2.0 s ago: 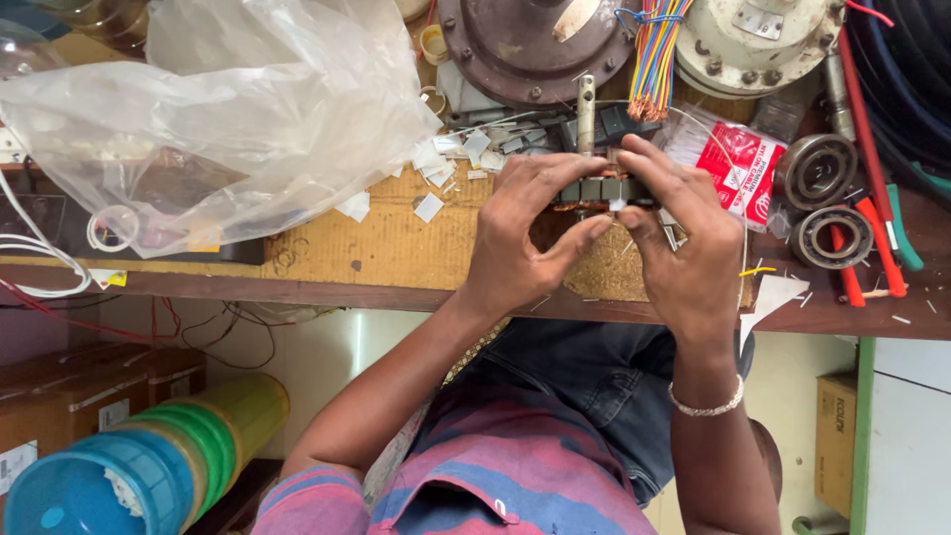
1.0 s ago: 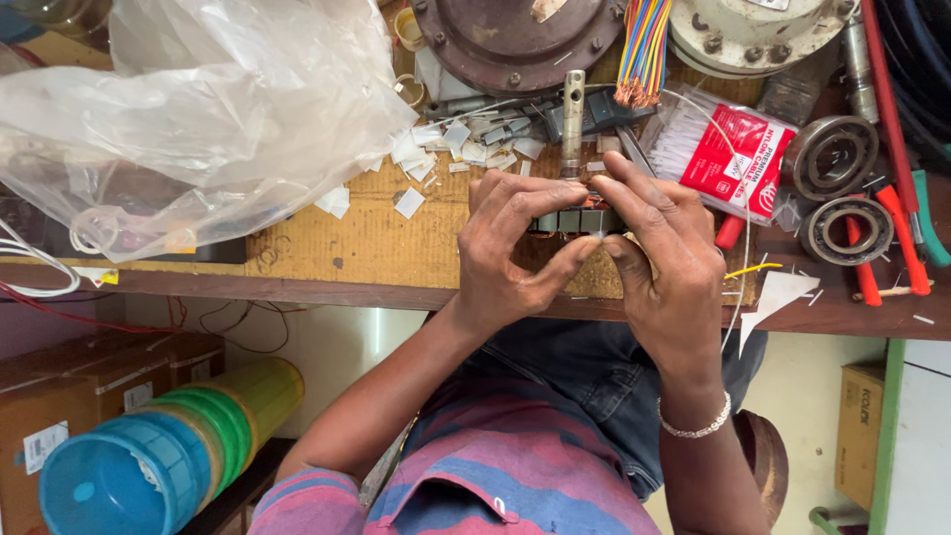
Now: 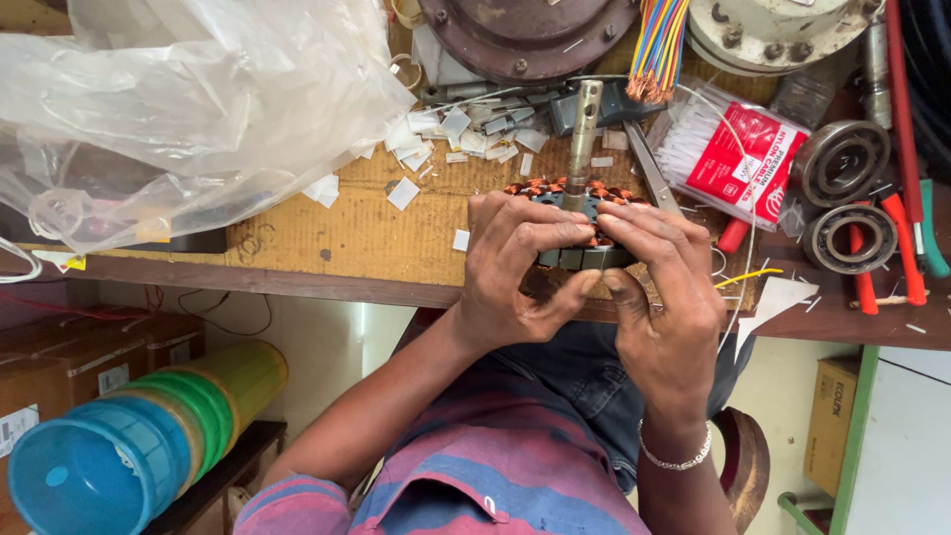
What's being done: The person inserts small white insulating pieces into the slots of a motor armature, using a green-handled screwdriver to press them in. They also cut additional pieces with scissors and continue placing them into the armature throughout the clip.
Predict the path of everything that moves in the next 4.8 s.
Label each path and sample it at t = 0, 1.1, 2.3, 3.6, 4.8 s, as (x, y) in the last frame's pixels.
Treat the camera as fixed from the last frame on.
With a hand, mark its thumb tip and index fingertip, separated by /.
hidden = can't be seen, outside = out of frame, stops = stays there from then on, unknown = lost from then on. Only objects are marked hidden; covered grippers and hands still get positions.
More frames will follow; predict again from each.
copper-wound motor armature: (576, 227) (591, 162) (566, 157) (586, 164) (575, 170)
left hand: (595, 269)/(581, 229) (593, 192)/(607, 128) (577, 193)/(583, 122) (597, 185)/(610, 129) (421, 155)/(411, 135)
right hand: (588, 259)/(608, 214) (632, 200)/(625, 165) (585, 216)/(612, 145) (630, 157)/(638, 169) (656, 218)/(642, 202)

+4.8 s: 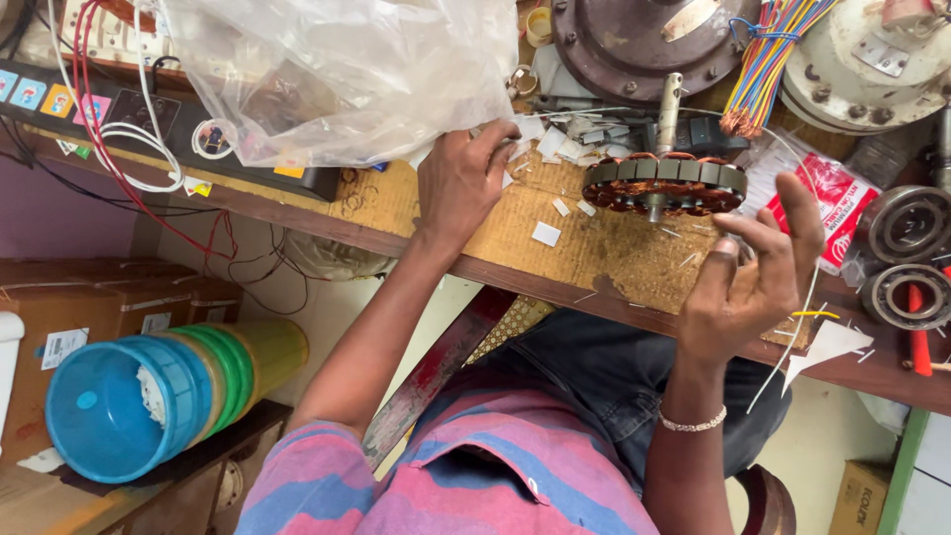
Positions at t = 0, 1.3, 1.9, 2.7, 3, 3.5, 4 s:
small white insulating piece: hidden (530, 170) (541, 257) (585, 277) (607, 282) (646, 311) (662, 302)
left hand: (515, 147)/(512, 127) (523, 175)/(525, 164) (533, 258)/(535, 240) (555, 286)/(579, 278) (592, 286)/(591, 280) (629, 320)/(647, 304) (638, 320)/(654, 305)
right hand: (726, 242)/(718, 221) (550, 215)/(552, 188) (543, 247)/(543, 230) (579, 265)/(592, 264) (612, 263)/(624, 267) (651, 313)/(706, 245) (671, 297)/(692, 301)

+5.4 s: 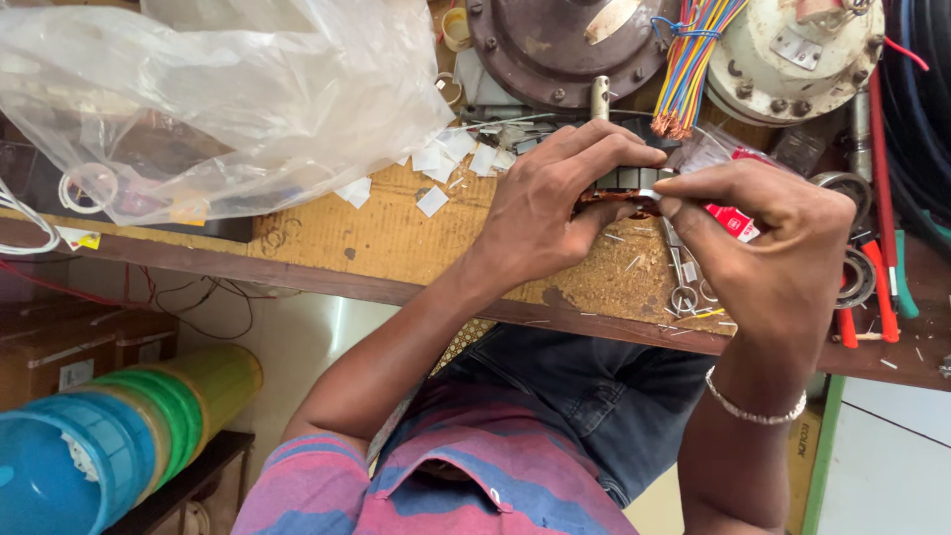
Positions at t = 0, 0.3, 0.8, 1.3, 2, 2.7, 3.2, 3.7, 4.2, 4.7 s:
copper-wound motor armature: (606, 181) (604, 180) (603, 178) (607, 183) (614, 199) (616, 199) (616, 198) (618, 195) stops
small white insulating piece: (649, 195) (638, 195) (645, 189) (650, 197) (667, 215) (654, 215) (650, 211) (649, 205) (644, 210) (638, 214)
left hand: (629, 211)/(656, 155) (631, 219)/(656, 147) (631, 197)/(638, 150) (637, 203)/(647, 156) (631, 224)/(649, 167) (634, 224)/(655, 169) (645, 223)/(656, 164) (646, 219)/(654, 160) (640, 223)/(652, 170) (639, 224)/(653, 166)
right hand: (677, 203)/(673, 177) (651, 197)/(663, 170) (649, 201)/(664, 185) (662, 206)/(680, 196) (682, 204)/(695, 210) (663, 210)/(679, 204) (665, 218)/(675, 211) (665, 231)/(667, 213) (656, 220)/(653, 209) (652, 239)/(649, 216)

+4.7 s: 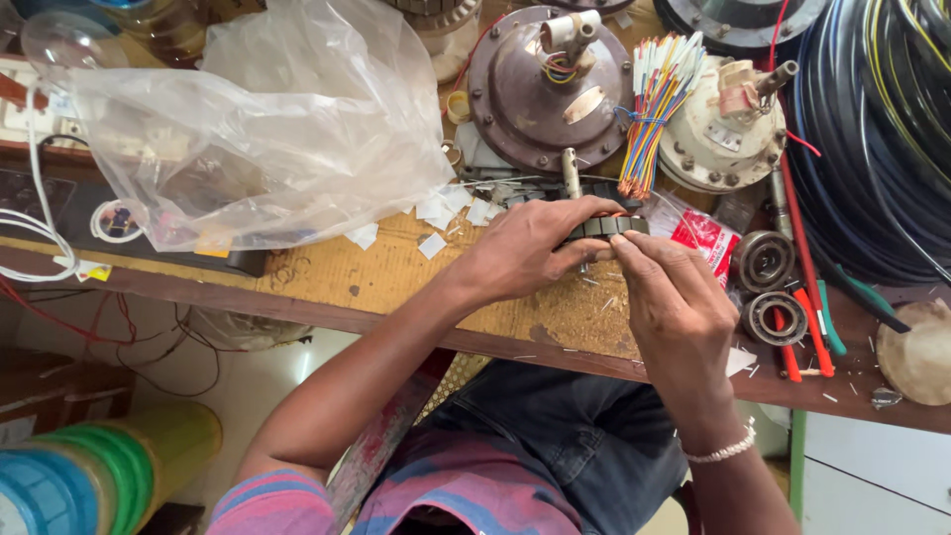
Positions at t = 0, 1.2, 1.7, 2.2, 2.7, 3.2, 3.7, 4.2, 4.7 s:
copper-wound motor armature: (591, 227) (592, 263) (586, 272) (592, 274) (594, 273) (587, 285) (585, 280) (582, 275) (605, 269)
small white insulating piece: (612, 238) (602, 282) (592, 290) (598, 294) (600, 291) (593, 306) (595, 313) hidden hidden
left hand: (612, 250)/(622, 204) (591, 291)/(613, 244) (589, 303)/(587, 242) (600, 300)/(592, 242) (599, 294)/(592, 241) (594, 303)/(583, 259) (596, 314)/(584, 271) (599, 315)/(587, 273) (604, 305)/(596, 265)
right hand: (625, 260)/(622, 238) (602, 283)/(651, 237) (585, 298)/(612, 247) (591, 298)/(619, 249) (595, 293)/(622, 250) (587, 308)/(610, 264) (587, 309)/(613, 273) (595, 307)/(613, 279) (667, 306)/(694, 271)

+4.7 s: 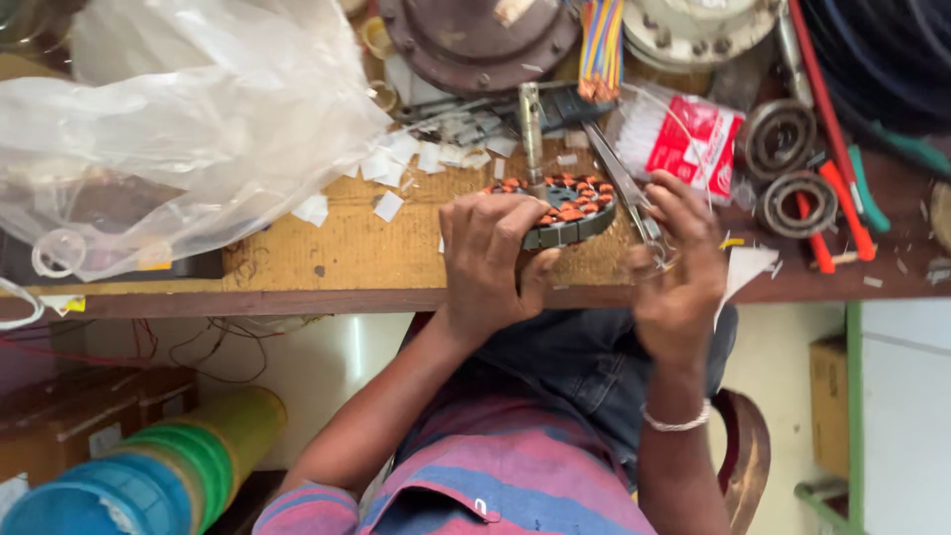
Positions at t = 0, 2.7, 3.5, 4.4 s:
copper-wound motor armature: (548, 208) (658, 145) (625, 249) (616, 245)
green-handled screwdriver: hidden hidden (922, 365) (775, 246)
left hand: (558, 248)/(540, 205) (621, 75)/outside (648, 276)/(656, 221) (650, 268)/(660, 206)

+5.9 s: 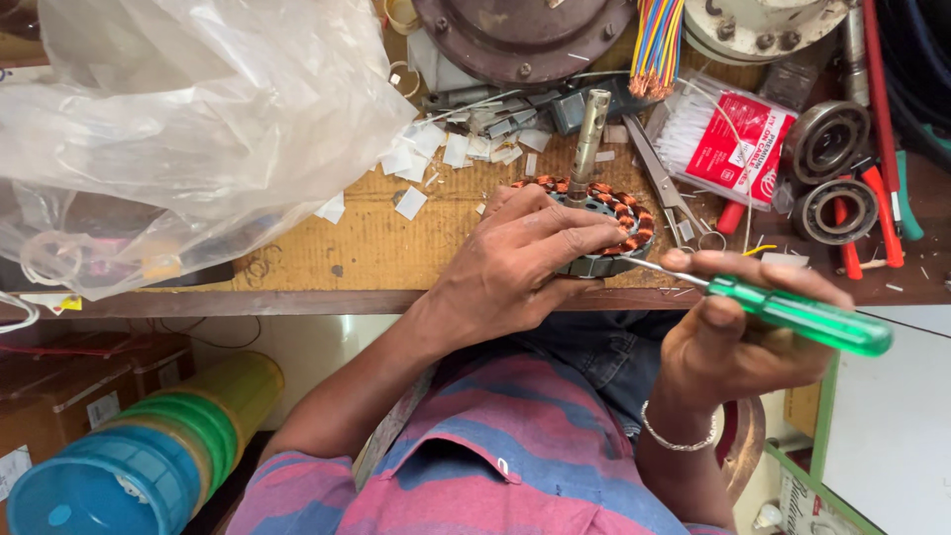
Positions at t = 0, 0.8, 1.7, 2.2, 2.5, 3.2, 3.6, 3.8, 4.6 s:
copper-wound motor armature: (580, 223) (580, 229) (587, 183) (581, 167) (593, 173) (584, 176) (594, 169) (598, 191) (601, 170)
green-handled screwdriver: (765, 303) (727, 283) (806, 115) (732, 108) stops
left hand: (588, 286)/(618, 225) (598, 277)/(624, 215) (580, 221)/(563, 102) (599, 201)/(608, 97) (602, 207)/(614, 116) (596, 215)/(604, 148) (615, 212)/(637, 146) (608, 219)/(653, 150) (618, 198)/(661, 140)
right hand: (727, 297)/(775, 266) (670, 254)/(732, 225) (746, 125)/(777, 116) (708, 93)/(732, 84) (625, 201)/(648, 168) (631, 217)/(643, 168) (644, 230)/(658, 190) (645, 218)/(665, 205) (649, 178)/(662, 184)

